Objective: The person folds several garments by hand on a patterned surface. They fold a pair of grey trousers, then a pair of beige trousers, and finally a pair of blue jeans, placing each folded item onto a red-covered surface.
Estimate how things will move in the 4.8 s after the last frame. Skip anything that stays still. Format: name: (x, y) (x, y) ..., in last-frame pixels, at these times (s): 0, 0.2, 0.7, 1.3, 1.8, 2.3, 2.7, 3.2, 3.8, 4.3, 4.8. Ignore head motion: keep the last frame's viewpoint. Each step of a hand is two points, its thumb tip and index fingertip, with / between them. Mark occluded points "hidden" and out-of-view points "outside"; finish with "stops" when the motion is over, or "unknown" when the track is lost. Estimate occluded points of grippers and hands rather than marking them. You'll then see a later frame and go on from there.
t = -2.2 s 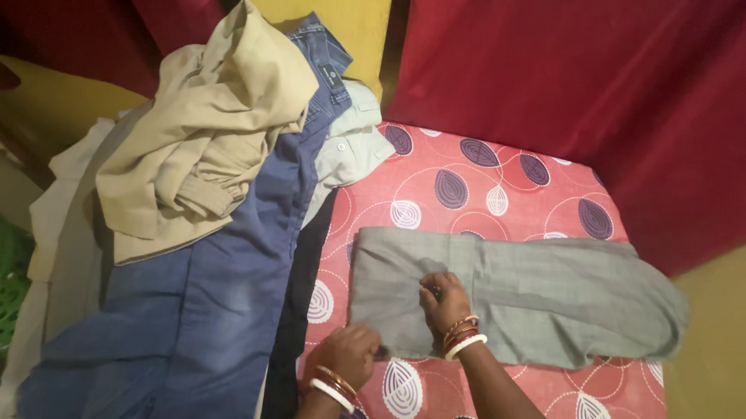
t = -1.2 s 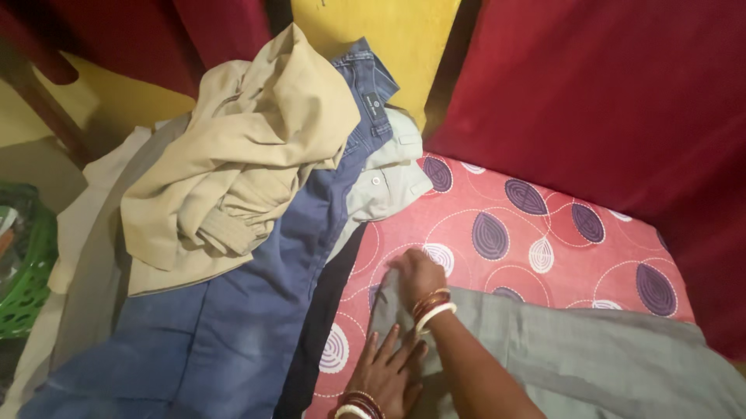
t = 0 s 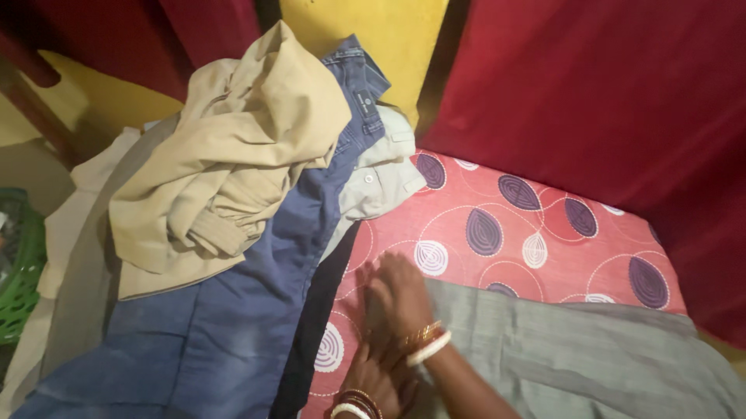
grey trousers: (542, 355) (545, 361) (554, 368) (518, 352) (527, 340) (535, 340) (541, 344) (562, 335) (546, 330) (550, 327) (554, 336)
left hand: (416, 383)/(413, 347) (410, 384)/(406, 348) (397, 343)/(368, 302) (361, 317)/(356, 284) (394, 300)/(381, 263) (510, 337)/(511, 320) (555, 312)/(551, 289) (528, 285)/(530, 275) (537, 323)/(532, 286) (500, 324)/(488, 313) (445, 408)/(442, 373)
right hand: (373, 283)/(384, 255) (398, 332)/(417, 291) (472, 344)/(496, 313) (389, 346)/(400, 311) (458, 329)/(455, 306) (540, 340)/(532, 324) (646, 321)/(639, 301) (651, 292)/(657, 278) (588, 321)/(603, 293) (549, 320)/(553, 301) (494, 276)/(501, 257)

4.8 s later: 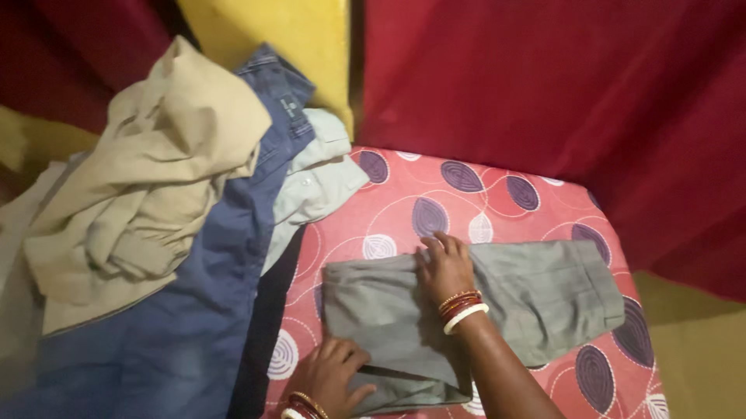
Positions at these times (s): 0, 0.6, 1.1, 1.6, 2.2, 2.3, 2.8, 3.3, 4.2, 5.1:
left hand: (366, 391)/(365, 357) (338, 357)/(335, 354) (322, 361)/(320, 341) (400, 397)/(411, 366) (374, 350)/(366, 304) (375, 351)/(369, 308) (378, 351)/(371, 310) (373, 358)/(367, 314) (375, 355)/(372, 314) (357, 322)/(325, 282)
right hand: (419, 258)/(424, 239) (339, 272)/(346, 262) (370, 228)/(372, 215) (410, 280)/(411, 249) (351, 264)/(353, 257) (352, 262)/(349, 257) (332, 253)/(340, 250) (334, 242)/(335, 235) (401, 237)/(404, 235) (394, 287)/(415, 253)

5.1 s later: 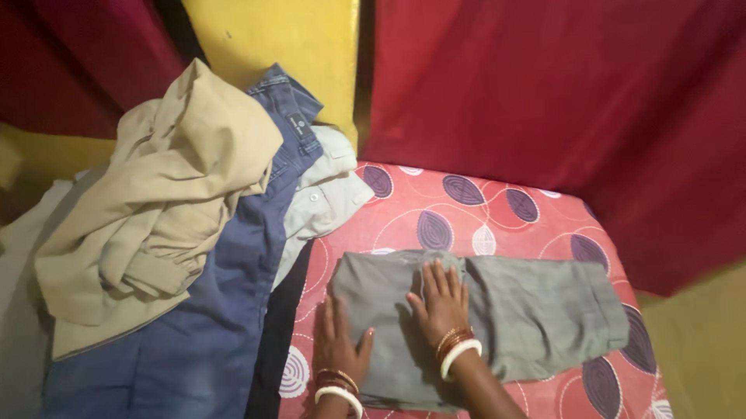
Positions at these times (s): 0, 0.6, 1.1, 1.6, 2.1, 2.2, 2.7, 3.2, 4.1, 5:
grey trousers: (476, 320) (426, 324) (465, 328) (465, 332) (468, 333) (466, 333) (470, 332) (473, 333) (471, 328) (474, 325)
left hand: (373, 331)/(340, 292) (390, 325)/(381, 292) (515, 373)/(514, 343) (492, 386)/(481, 329) (450, 353)/(453, 345) (444, 356)/(445, 346) (439, 353)/(433, 349) (461, 356)/(458, 329) (461, 361)/(465, 323) (454, 364)/(453, 331)
right hand: (408, 295)/(426, 261) (381, 345)/(382, 315) (540, 307)/(497, 305) (523, 319)/(532, 285) (501, 319)/(498, 297) (504, 326)/(503, 302) (502, 346)/(497, 339) (495, 326)/(482, 303) (477, 267)/(473, 260) (443, 290)/(459, 259)

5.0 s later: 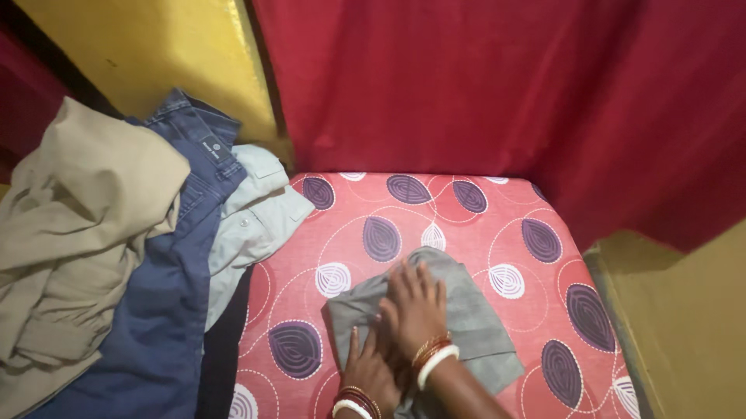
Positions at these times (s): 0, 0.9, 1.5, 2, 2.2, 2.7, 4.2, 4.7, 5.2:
grey trousers: (422, 332) (425, 342) (423, 313) (419, 308) (416, 305) (415, 315) outside outside outside
left hand: (407, 374)/(405, 339) (404, 370)/(403, 329) (348, 305)/(352, 302) (411, 337)/(403, 292) (407, 338)/(398, 295) (381, 325)/(348, 296) outside outside outside
right hand: (386, 301)/(398, 267) (463, 341)/(460, 300) outside/(391, 399) (420, 327)/(435, 287) (419, 334)/(433, 299) (443, 331)/(493, 315) outside outside outside

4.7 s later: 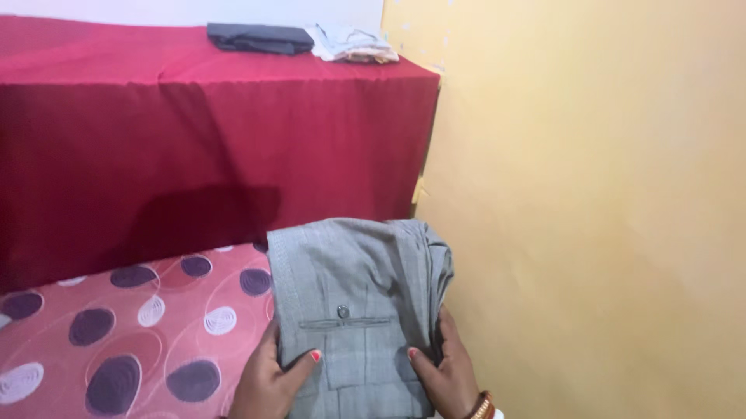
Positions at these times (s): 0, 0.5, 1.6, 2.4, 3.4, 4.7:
grey trousers: (359, 320) (322, 254) (272, 127) outside outside outside
left hand: (314, 356)/(300, 315) (278, 280)/(256, 244) (231, 117)/(218, 98) outside outside outside
right hand: (415, 351)/(444, 310) (368, 280)/(389, 243) (310, 136)/(324, 110) outside outside outside

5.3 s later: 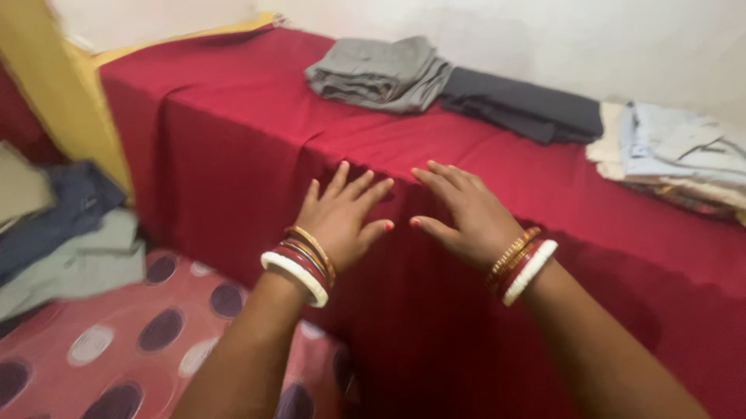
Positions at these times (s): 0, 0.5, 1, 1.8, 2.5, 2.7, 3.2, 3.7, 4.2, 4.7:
beige trousers: (19, 189) (19, 189) (19, 189) (19, 189) (19, 189) (19, 189) outside outside outside outside
left hand: (389, 226)/(387, 180) (328, 415)/(313, 354) outside outside outside outside outside outside outside outside
right hand: (416, 223)/(418, 168) (364, 402)/(370, 336) outside outside outside outside outside outside outside outside

